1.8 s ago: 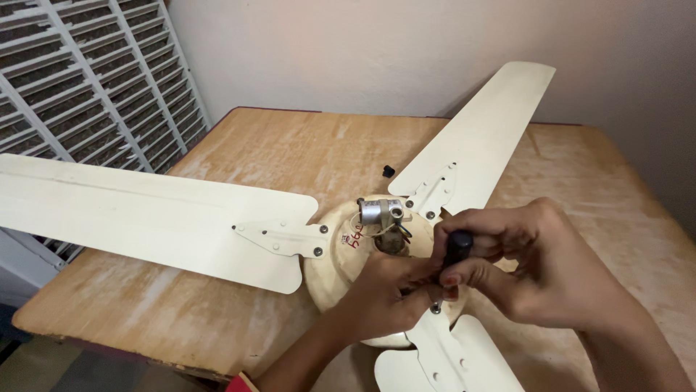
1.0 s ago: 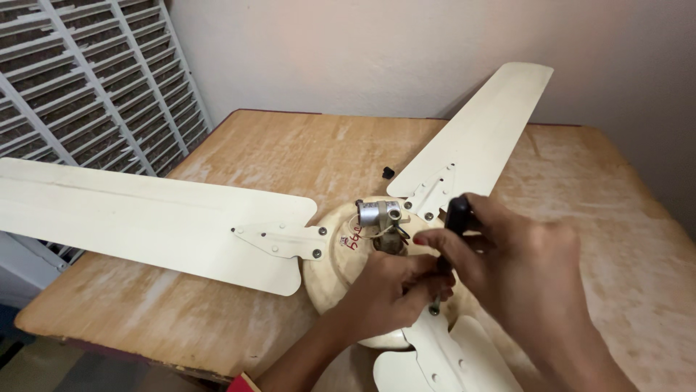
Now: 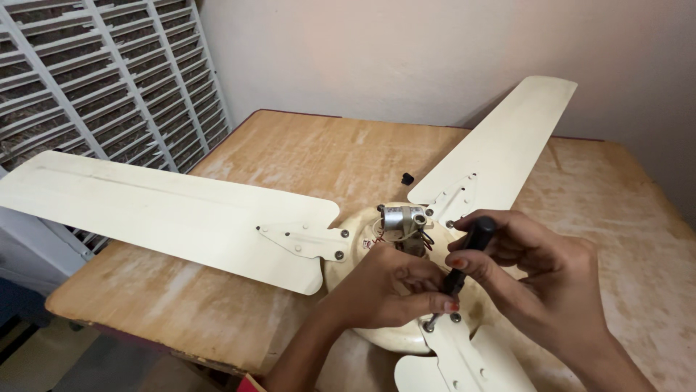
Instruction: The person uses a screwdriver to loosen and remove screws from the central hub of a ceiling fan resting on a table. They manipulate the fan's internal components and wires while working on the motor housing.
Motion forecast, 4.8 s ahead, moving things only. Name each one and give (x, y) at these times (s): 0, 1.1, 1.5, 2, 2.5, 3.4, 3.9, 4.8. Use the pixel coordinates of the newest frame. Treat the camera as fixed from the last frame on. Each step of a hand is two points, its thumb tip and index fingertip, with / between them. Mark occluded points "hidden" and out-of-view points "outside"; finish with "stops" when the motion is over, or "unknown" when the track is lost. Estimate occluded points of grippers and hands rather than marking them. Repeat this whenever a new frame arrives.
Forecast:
black-handled screwdriver: (460, 268) (460, 277) (460, 275) (468, 272) (449, 269) (445, 273) (448, 275) (451, 273)
left hand: (449, 310)/(446, 299) (456, 318)/(454, 310) (457, 302)/(465, 306) (469, 330)/(492, 298) (449, 293)/(439, 297) (443, 290)/(443, 263) (452, 299)/(455, 288) (457, 304)/(460, 279)
right hand: (464, 258)/(466, 224) (443, 251)/(484, 262) (442, 248)/(487, 263) (436, 254)/(485, 271) (459, 244)/(443, 226) (422, 205)/(455, 233) (415, 212)/(457, 237) (477, 267)/(437, 264)

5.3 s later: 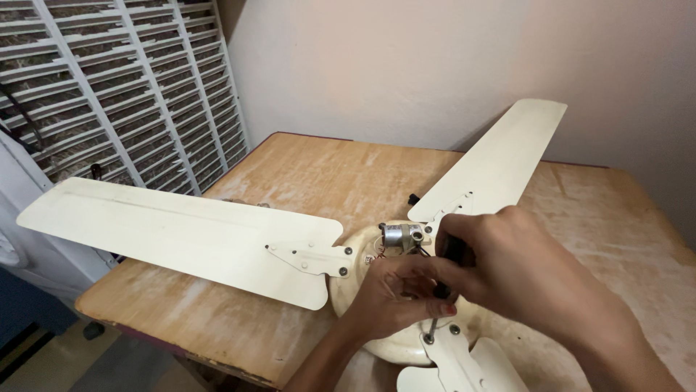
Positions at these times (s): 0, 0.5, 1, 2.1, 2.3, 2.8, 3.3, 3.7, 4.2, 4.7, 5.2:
left hand: (450, 311)/(454, 281) (443, 308)/(448, 292) (444, 309)/(446, 299) (449, 312)/(455, 301) (448, 308)/(455, 300) (448, 308)/(453, 302) (444, 311)/(450, 299) (445, 305)/(452, 299) (448, 310)/(455, 292) (446, 300)/(460, 297) (447, 310)/(447, 281)
right hand: (428, 266)/(455, 267) (423, 276)/(446, 272) (444, 281)/(435, 278) (430, 256)/(464, 260) (426, 251)/(481, 278) (422, 244)/(468, 279) (420, 261)/(439, 266) (424, 276)/(426, 257) (447, 229)/(477, 267) (468, 277)/(459, 263) (490, 287)/(477, 277)

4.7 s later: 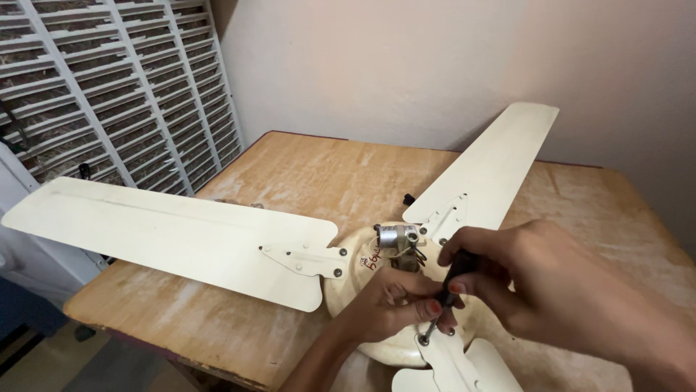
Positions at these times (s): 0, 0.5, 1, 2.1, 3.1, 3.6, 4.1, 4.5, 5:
left hand: (441, 308)/(455, 305) (442, 318)/(443, 289) (438, 315)/(447, 290) (438, 306)/(441, 288) (445, 310)/(436, 299) (442, 308)/(441, 311) (443, 311)/(441, 308) (443, 321)/(437, 314) (442, 321)/(435, 322)
right hand: (463, 286)/(454, 271) (486, 296)/(472, 286) (472, 307)/(476, 289) (431, 279)/(452, 258) (438, 200)/(419, 194) (425, 243)/(414, 233) (455, 274)/(461, 260) (414, 262)/(462, 266) (445, 271)/(426, 245)

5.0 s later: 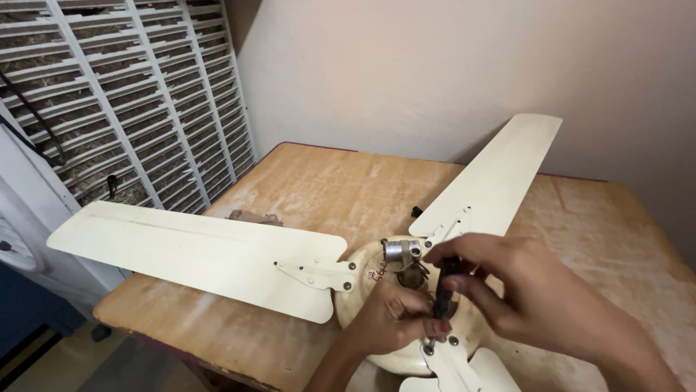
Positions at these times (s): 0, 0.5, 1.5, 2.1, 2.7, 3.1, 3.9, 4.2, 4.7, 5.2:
left hand: (447, 332)/(440, 332) (446, 331)/(439, 319) (438, 329)/(438, 316) (442, 331)/(440, 321) (445, 332)/(444, 326) (444, 329)/(437, 327) (441, 331)/(440, 321) stops
right hand: (448, 286)/(430, 262) (455, 281)/(447, 261) (454, 300)/(443, 264) (462, 301)/(446, 265) (452, 289)/(434, 274) (463, 283)/(442, 265) (446, 285)/(446, 282) (435, 265)/(449, 270) (448, 285)/(433, 269) (448, 285)/(425, 276)

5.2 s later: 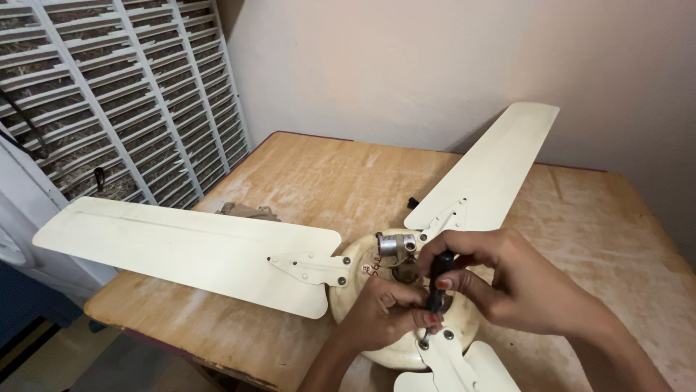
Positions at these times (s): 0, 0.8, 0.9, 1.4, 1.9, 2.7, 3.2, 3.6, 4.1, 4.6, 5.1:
left hand: (436, 319)/(439, 317) (436, 326)/(430, 316) (433, 329)/(431, 315) (434, 331)/(433, 318) (432, 330)/(429, 322) (433, 337)/(427, 325) (432, 333)/(431, 325) stops
right hand: (441, 282)/(418, 273) (443, 284)/(435, 261) (447, 283)/(440, 265) (451, 288)/(439, 268) (431, 285)/(427, 267) (445, 291)/(438, 275) (439, 286)/(436, 273) (420, 278)/(436, 270) (424, 227)/(403, 268) (436, 219)/(420, 253) (426, 230)/(412, 268)

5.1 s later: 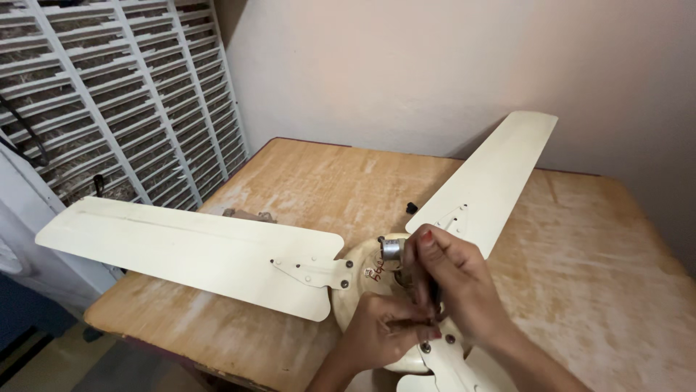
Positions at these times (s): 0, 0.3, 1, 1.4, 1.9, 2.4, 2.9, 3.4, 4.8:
black-handled screwdriver: (433, 298) (437, 296) (440, 305) (441, 306) (439, 300) (439, 297) (432, 297) (426, 297) (484, 278)
left hand: (432, 334)/(432, 322) (431, 335)/(431, 328) (437, 337)/(435, 324) (434, 338)/(433, 322) (434, 337)/(433, 324) (433, 335)/(432, 322) (430, 331)/(431, 321) (418, 327)/(426, 317) (463, 320)/(467, 312)
right hand: (427, 233)/(413, 271) (436, 292)/(414, 287) (470, 312)/(443, 305) (461, 316)/(430, 301) (440, 303)/(423, 297) (456, 318)/(444, 296) (432, 296)/(431, 270) (421, 304)/(427, 270) (477, 287)/(474, 270)

